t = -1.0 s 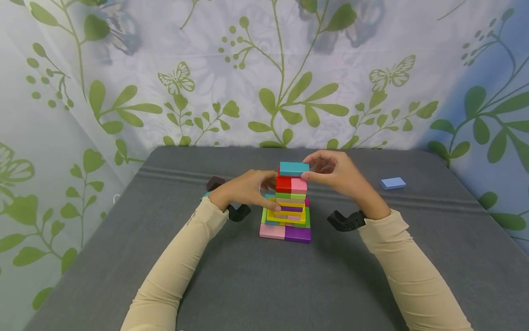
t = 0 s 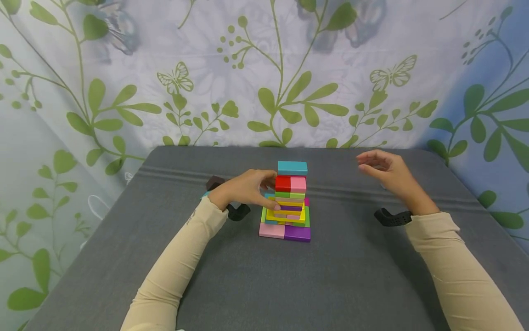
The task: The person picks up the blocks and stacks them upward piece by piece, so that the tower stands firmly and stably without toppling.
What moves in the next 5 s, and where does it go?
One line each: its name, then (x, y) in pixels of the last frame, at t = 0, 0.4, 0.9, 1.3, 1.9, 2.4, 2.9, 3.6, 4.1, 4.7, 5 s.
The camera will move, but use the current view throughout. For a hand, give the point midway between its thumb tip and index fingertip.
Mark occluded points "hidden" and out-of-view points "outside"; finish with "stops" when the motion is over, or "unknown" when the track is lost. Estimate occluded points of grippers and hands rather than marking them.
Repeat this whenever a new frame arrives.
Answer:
light blue rectangular block: (392, 184) (392, 184) (387, 186) (372, 187) (346, 168) (314, 172) (293, 180) stops
right hand: (363, 164) (403, 175) (400, 187) (384, 188) (362, 174) (330, 177) (309, 185) (305, 184) (306, 175) stops

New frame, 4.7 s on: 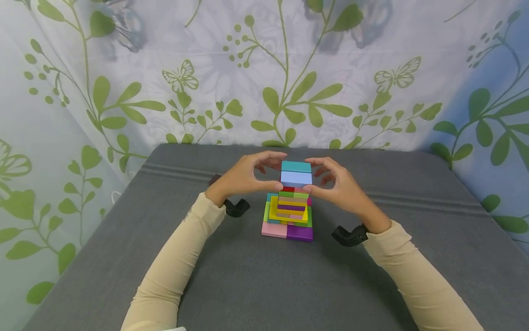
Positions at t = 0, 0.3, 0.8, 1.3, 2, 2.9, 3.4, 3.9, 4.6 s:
teal triangular block: hidden (214, 197) (214, 197) (231, 186) (280, 156) (300, 163) stops
dark brown triangular block: (215, 179) (215, 179) (215, 179) (215, 179) (215, 179) (215, 179) (215, 179) (215, 179) (235, 167)
left hand: (288, 171) (260, 172) (217, 192) (231, 186) (281, 154) (304, 161) (271, 156) (226, 167) (236, 166)

